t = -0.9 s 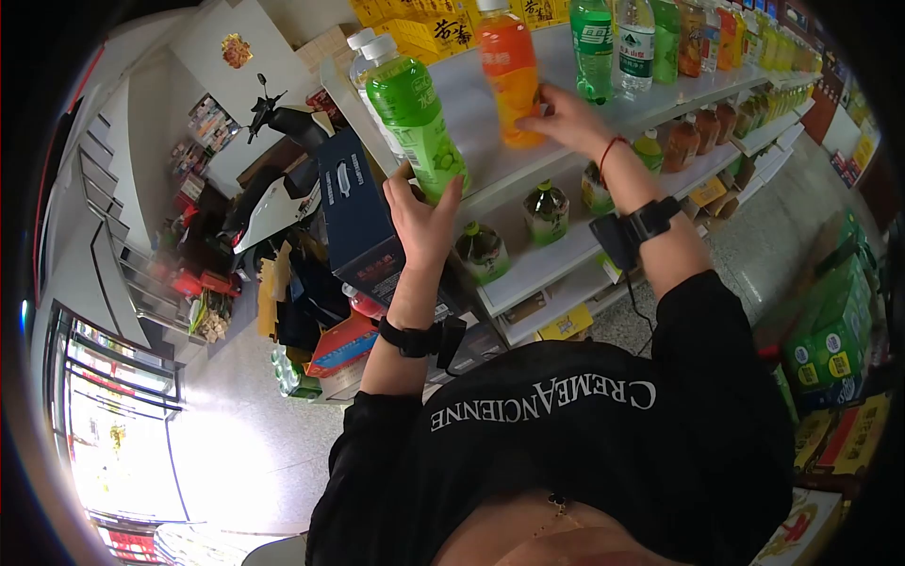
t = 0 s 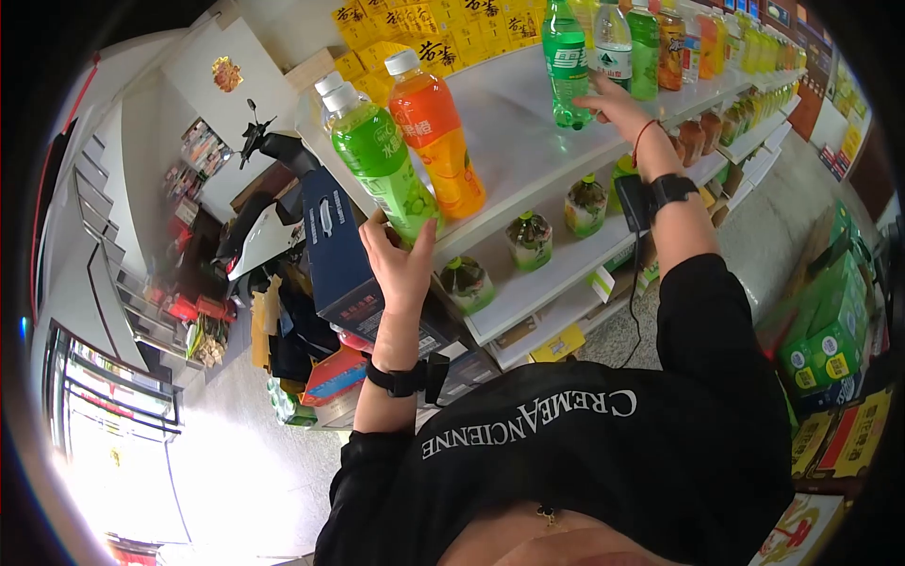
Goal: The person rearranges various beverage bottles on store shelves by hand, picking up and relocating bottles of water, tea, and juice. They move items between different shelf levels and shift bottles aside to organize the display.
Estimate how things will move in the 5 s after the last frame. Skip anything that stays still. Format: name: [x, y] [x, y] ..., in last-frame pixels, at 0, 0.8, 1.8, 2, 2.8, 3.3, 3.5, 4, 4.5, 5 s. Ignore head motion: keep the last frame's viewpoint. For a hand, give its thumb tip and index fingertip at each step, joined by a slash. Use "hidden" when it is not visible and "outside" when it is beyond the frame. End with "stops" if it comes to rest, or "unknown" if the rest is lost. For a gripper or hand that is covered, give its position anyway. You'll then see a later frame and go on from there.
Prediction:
green Sprite bottle with yellow cap: [567, 59] [416, 77] [423, 81] stops
clear water bottle with green cap: [611, 50] [611, 50] [611, 50] [611, 50] [563, 75] [505, 101] [502, 100] [496, 99] [505, 97] [492, 101]
green grape drink bottle with white cap: [641, 51] [641, 51] [641, 51] [641, 51] [636, 48] [638, 46] [634, 47] [635, 48] [532, 75] [472, 76]
left hand: [430, 226]/[390, 211] [429, 227]/[389, 213] [547, 190]/[529, 150] [635, 128]/[596, 81] [596, 107]/[554, 106] [544, 133]/[484, 132] [543, 144]/[487, 136] [538, 144]/[482, 126] [531, 149]/[500, 118] [528, 158]/[491, 122]
right hand: [574, 99]/[576, 76] [449, 153]/[441, 139] [658, 83]/[660, 66] [656, 83]/[662, 61] [641, 83]/[635, 70] [642, 82]/[638, 70] [640, 83]/[635, 69] [639, 85]/[636, 73] [549, 118]/[543, 106] [499, 131]/[492, 123]

